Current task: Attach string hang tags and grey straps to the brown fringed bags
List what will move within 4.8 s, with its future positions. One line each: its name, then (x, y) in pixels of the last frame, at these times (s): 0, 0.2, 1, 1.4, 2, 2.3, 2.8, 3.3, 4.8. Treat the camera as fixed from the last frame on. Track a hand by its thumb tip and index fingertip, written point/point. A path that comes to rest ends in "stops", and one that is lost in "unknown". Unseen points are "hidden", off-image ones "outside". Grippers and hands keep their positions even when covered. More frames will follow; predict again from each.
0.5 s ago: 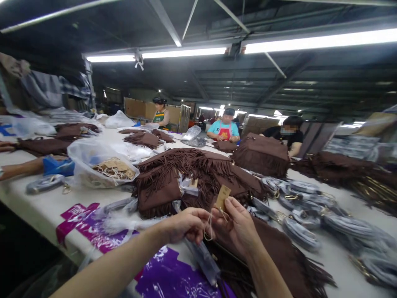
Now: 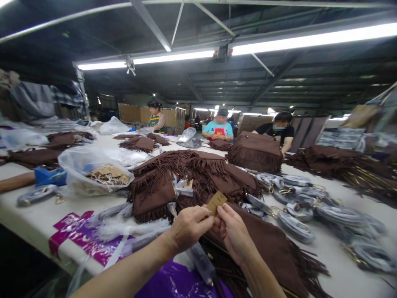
kraft hang tag with string: (216, 203) (222, 206) (237, 270) (240, 268) (239, 274) (235, 273) (221, 261) (216, 259) (217, 259)
brown fringed bag: (264, 251) (264, 251) (254, 249) (254, 243) (254, 241) (251, 242) (249, 236) stops
left hand: (211, 224)/(215, 225) (207, 215)/(209, 223) (208, 234)/(214, 228) (213, 210)/(211, 217) (200, 222)/(203, 217) (189, 225)/(198, 223) (205, 225)/(198, 223) (197, 214)/(194, 223) (197, 220)/(193, 223)
right hand: (214, 206)/(212, 205) (221, 208)/(222, 208) (222, 224)/(225, 236) (229, 229)/(226, 227) (213, 231)/(214, 235) (207, 228)/(216, 232) (201, 223)/(202, 221) (197, 220)/(197, 224) (200, 216)/(201, 223)

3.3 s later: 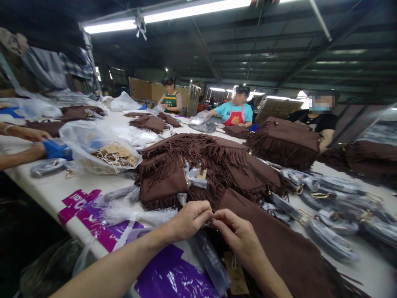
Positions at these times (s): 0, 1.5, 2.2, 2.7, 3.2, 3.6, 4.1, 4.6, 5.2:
kraft hang tag with string: (236, 274) (235, 271) (231, 270) (234, 267) (232, 267) (231, 265) (227, 267) hidden hidden
brown fringed bag: (276, 248) (278, 249) (285, 255) (293, 260) (295, 259) (293, 251) (283, 247) (270, 242) (280, 235)
left hand: (212, 213)/(208, 222) (210, 217)/(205, 220) (195, 224)/(204, 223) (199, 218)/(209, 217) (197, 219)/(205, 228) (205, 219)/(207, 231) (205, 227)/(201, 235) (203, 223)/(206, 227) (199, 195)/(196, 202)
right hand: (213, 220)/(211, 224) (216, 215)/(216, 223) (220, 216)/(218, 222) (228, 215)/(225, 224) (217, 214)/(216, 220) (214, 216)/(205, 215) (215, 229)/(211, 237) (213, 228)/(207, 233) (204, 210)/(202, 215)

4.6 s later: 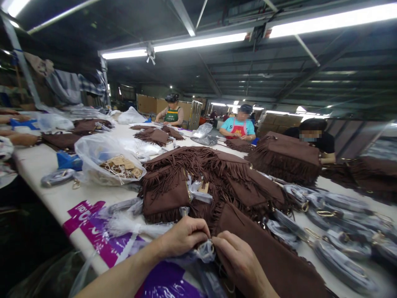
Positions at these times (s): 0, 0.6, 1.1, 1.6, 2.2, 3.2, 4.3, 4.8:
kraft hang tag with string: hidden hidden hidden hidden (230, 265) (209, 226) (176, 214) (184, 233)
brown fringed bag: (270, 258) (275, 248) (275, 248) (275, 248) (275, 248) (275, 248) (275, 284) (238, 249)
left hand: (205, 239)/(208, 244) (202, 209)/(199, 217) unknown
right hand: (216, 245)/(209, 250) (206, 226)/(204, 231) unknown

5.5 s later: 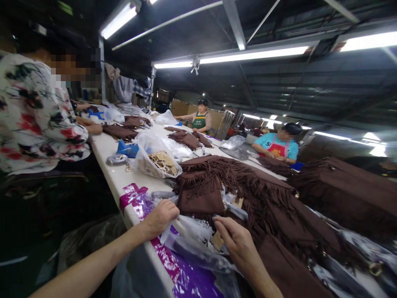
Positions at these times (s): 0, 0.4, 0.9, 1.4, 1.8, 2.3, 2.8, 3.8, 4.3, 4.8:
brown fringed bag: (285, 272) (285, 272) (285, 272) outside outside outside outside outside outside outside
thin clear plastic loop fastener: (202, 217) (229, 212) (308, 290) outside outside hidden hidden outside outside hidden
left hand: (178, 215)/(176, 220) (175, 214)/(175, 221) (203, 236)/(216, 229) outside outside outside outside (275, 265)/(285, 284) (273, 281)/(282, 284) (280, 285)/(281, 281)
right hand: (218, 223)/(212, 224) (237, 219)/(237, 227) outside unknown

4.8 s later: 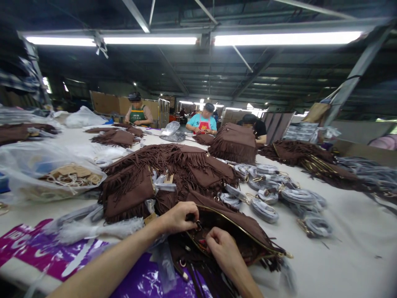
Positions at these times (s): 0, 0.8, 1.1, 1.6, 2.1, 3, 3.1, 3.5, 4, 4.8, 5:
brown fringed bag: (230, 233) (230, 234) (227, 233) (228, 228) (236, 226) (229, 233) (230, 231) (237, 239) (239, 243) (237, 241) (233, 242)
coiled grey strap with gold clasp: (234, 192) (234, 192) (234, 192) (234, 192) (238, 190) (182, 195) (182, 194) (198, 197) (195, 204) (180, 210) (191, 211)
left hand: (196, 227)/(196, 224) (193, 219)/(198, 219) (193, 218)/(195, 217) (205, 196)/(204, 201) (236, 193)/(239, 190) (186, 200)/(186, 193) (183, 197)/(187, 195) (199, 202)/(204, 202) (199, 209)/(204, 210) (203, 205)/(204, 210) (201, 200)/(202, 205)
right hand: (209, 239)/(209, 246) (201, 222)/(199, 225) (200, 223)/(197, 222) (203, 228)/(203, 229) (204, 236)/(207, 236) (209, 222)/(206, 227) (212, 219)/(208, 224) (212, 212)/(208, 223) (208, 213)/(207, 226) (209, 215)/(208, 219) (212, 219)/(211, 221)

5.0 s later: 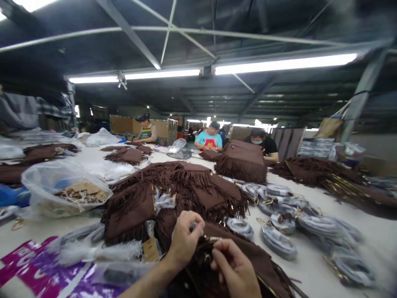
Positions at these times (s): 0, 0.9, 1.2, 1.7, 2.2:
thin clear plastic loop fastener: (209, 230) (218, 236) (218, 236) (216, 237) (214, 238)
left hand: (203, 216)/(204, 222) (214, 237)/(219, 222) (215, 240)/(222, 226) (215, 240)/(220, 227) (213, 244)/(219, 238)
right hand: (212, 237)/(213, 240) (222, 235)/(220, 235) (220, 235)/(218, 236) (218, 237)/(217, 239) (216, 242)/(218, 251)

